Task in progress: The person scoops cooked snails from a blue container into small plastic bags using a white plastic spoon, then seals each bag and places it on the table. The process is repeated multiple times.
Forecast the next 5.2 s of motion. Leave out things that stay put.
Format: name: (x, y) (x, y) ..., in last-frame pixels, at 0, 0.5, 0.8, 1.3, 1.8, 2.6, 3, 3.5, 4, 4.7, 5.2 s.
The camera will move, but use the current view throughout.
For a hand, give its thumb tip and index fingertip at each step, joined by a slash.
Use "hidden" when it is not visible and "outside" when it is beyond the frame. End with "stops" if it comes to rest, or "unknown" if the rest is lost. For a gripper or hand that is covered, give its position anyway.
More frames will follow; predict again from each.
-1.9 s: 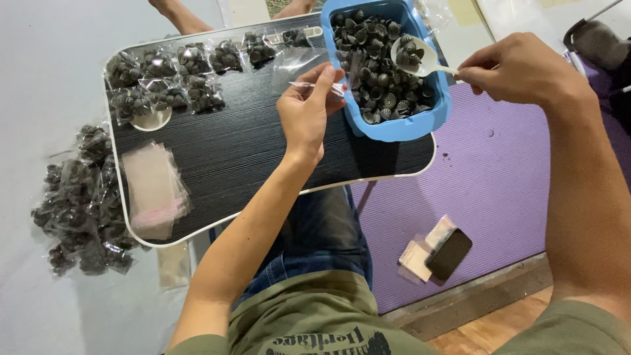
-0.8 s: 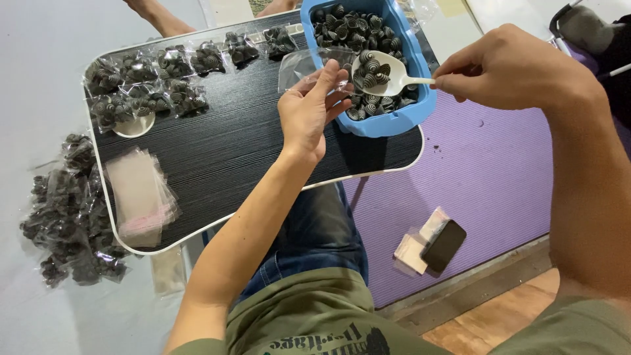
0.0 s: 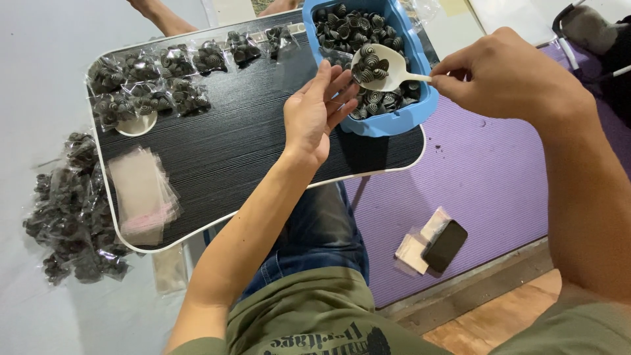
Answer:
small clear plastic bag: (333, 67) (325, 63) (326, 64) (319, 56) (315, 59) (308, 66) (313, 70) (316, 74) (317, 77) (324, 73) (331, 75)
left hand: (327, 64)/(341, 69) (339, 73)/(340, 71) (338, 69)/(339, 72) (324, 70)/(322, 63) (327, 64)/(324, 65) (332, 72)/(332, 70) (340, 72)/(339, 71) (341, 71)/(335, 75) (341, 68)/(339, 71) (336, 63)/(339, 62) (336, 64)/(343, 57)
right hand: (439, 77)/(435, 83) (439, 79)/(434, 91) (439, 84)/(433, 93) (437, 89)/(433, 94) (436, 92)/(432, 101) (435, 89)/(431, 95) (431, 85)/(429, 91) (425, 91)/(429, 109) (424, 96)/(433, 120) (439, 101)/(432, 109) (437, 104)/(431, 110)

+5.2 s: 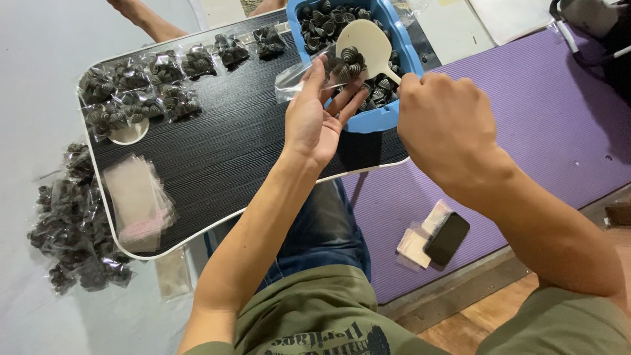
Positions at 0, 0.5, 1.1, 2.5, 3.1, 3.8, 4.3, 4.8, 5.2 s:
white plastic spoon: (380, 62) (384, 46) (381, 39) (315, 35) (330, 18) (390, 39) (384, 39) (381, 56) (375, 62)
small clear plastic bag: (315, 75) (319, 69) (320, 73) (311, 94) (303, 104) (287, 88) (293, 87) stops
left hand: (319, 64)/(327, 56) (313, 61)/(324, 51) (313, 62)/(325, 51) (308, 119)/(320, 101) (290, 112)/(292, 98) (282, 110)/(273, 85) (290, 106)/(279, 75) (299, 98)/(287, 69) (300, 97)/(285, 69)
right hand: (425, 99)/(419, 105) (433, 93)/(425, 97) (431, 91)/(421, 90) (345, 77)/(364, 86) (358, 40)/(349, 55) (423, 51)/(414, 57) (412, 44)/(420, 57) (407, 52)/(397, 61) (402, 60)/(391, 69)

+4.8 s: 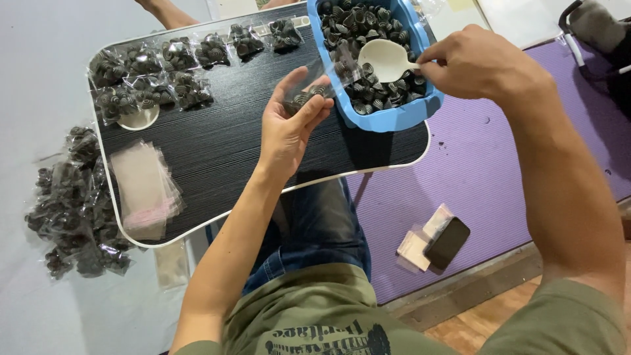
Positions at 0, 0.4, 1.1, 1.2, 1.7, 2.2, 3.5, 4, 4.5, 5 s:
white plastic spoon: (401, 64) (396, 70) (419, 63) (426, 54) (413, 42) hidden (399, 97) (396, 90) (406, 79) (428, 72)
small clear plastic bag: (315, 87) (316, 86) (322, 81) (324, 82) (343, 79) (350, 68) (290, 87) (306, 90) (314, 91) (315, 91)
left hand: (318, 102)/(306, 71) (319, 101)/(304, 71) (316, 87)/(305, 66) (320, 87)/(307, 66) (335, 84)/(327, 69) (323, 77)/(333, 62) (280, 92)/(285, 79) (290, 94)/(295, 78) (301, 97)/(302, 76) (308, 97)/(307, 77)
right hand: (429, 62)/(417, 70) (424, 70)/(410, 77) (449, 63)/(443, 75) (456, 54)/(450, 69) (447, 53)/(460, 71) (424, 7)/(445, 19) (420, 93)/(426, 115) (407, 91)/(432, 112) (419, 81)/(432, 94) (449, 79)/(454, 84)

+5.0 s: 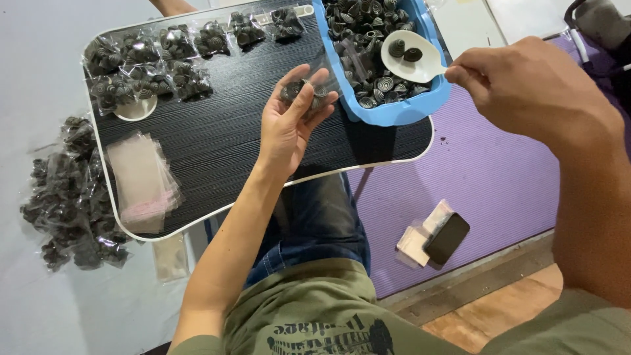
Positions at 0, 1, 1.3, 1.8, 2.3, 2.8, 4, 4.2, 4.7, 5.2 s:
white plastic spoon: (432, 65) (428, 14) outside (406, 8) (402, 5) outside stops
small clear plastic bag: (315, 84) (303, 91) (286, 99) (279, 108) (274, 108) (263, 94) (254, 93) (255, 93) (256, 90) (255, 81)
left hand: (308, 90)/(307, 69) (298, 100)/(301, 87) (278, 106)/(279, 94) (265, 113)/(273, 100) (257, 114)/(264, 101) (260, 99)/(256, 87) (240, 78)/(241, 76) (239, 83)/(240, 80) (253, 84)/(244, 76) (257, 79)/(249, 68)
right hand: (454, 73)/(458, 79) (457, 33)/(448, 16) (442, 14)/outside (416, 31)/(414, 22) (391, 41)/(398, 19) (272, 82)/(261, 79) (264, 75)/(249, 68) (275, 82)/(251, 77) (267, 77)/(254, 79) (261, 81)/(263, 54)

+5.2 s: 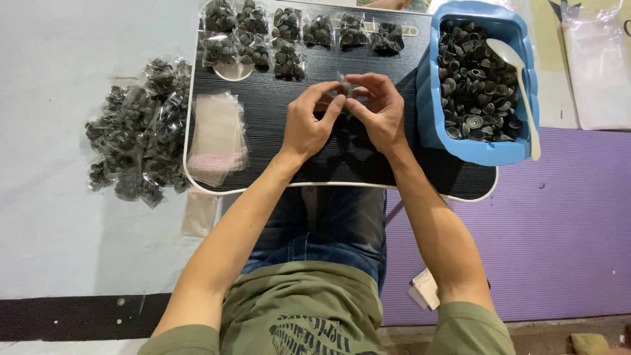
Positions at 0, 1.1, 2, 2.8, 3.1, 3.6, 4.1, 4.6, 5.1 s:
small clear plastic bag: (342, 99) (332, 63) (318, 65) stops
small clear plastic bag: hidden hidden (213, 129) (320, 137) (347, 137) (366, 140) (391, 170) (406, 163) (408, 175)
left hand: (345, 98)/(340, 84) (326, 100)/(319, 78) (218, 145)/(216, 141) (328, 123)/(325, 114) (351, 138)/(326, 83) (365, 142)/(344, 86) (396, 186)/(405, 152) (403, 180)/(416, 140) (413, 184)/(426, 136)
right hand: (345, 99)/(357, 76) (336, 55)/(345, 42) (345, 90)/(346, 86) (321, 153)/(327, 113) (362, 142)/(360, 131) (393, 152)/(389, 143) (404, 172)/(397, 167) (435, 172)/(441, 169) (416, 186)/(421, 176)

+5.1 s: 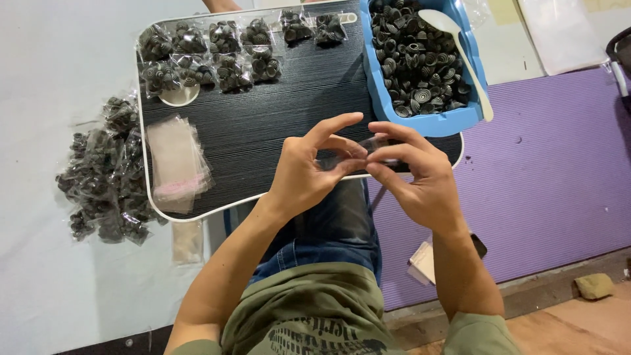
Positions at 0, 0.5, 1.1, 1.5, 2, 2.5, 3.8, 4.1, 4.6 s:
white plastic spoon: (456, 35) (456, 35) (456, 35) (456, 35) (456, 35) (456, 35) (448, 12) (411, 11) (459, 52)
small clear plastic bag: (357, 156) (360, 157) (368, 159) (369, 156) (356, 146) (359, 137) (352, 130) (350, 127) (349, 133)
left hand: (365, 164)/(363, 113) (367, 170)/(368, 119) (374, 180)/(379, 127) (379, 176)/(385, 152) (370, 170)/(368, 127) (349, 135)/(348, 111) (360, 140)/(361, 113) (358, 140)/(359, 112) (362, 141)/(363, 108)
right hand: (367, 165)/(368, 154) (380, 156)/(376, 149) (377, 163)/(388, 146) (378, 156)/(388, 137) (385, 143)/(389, 131) (386, 141)/(390, 129) (477, 27)/(480, 42) (456, 25)/(452, 33) (501, 71)/(482, 71)

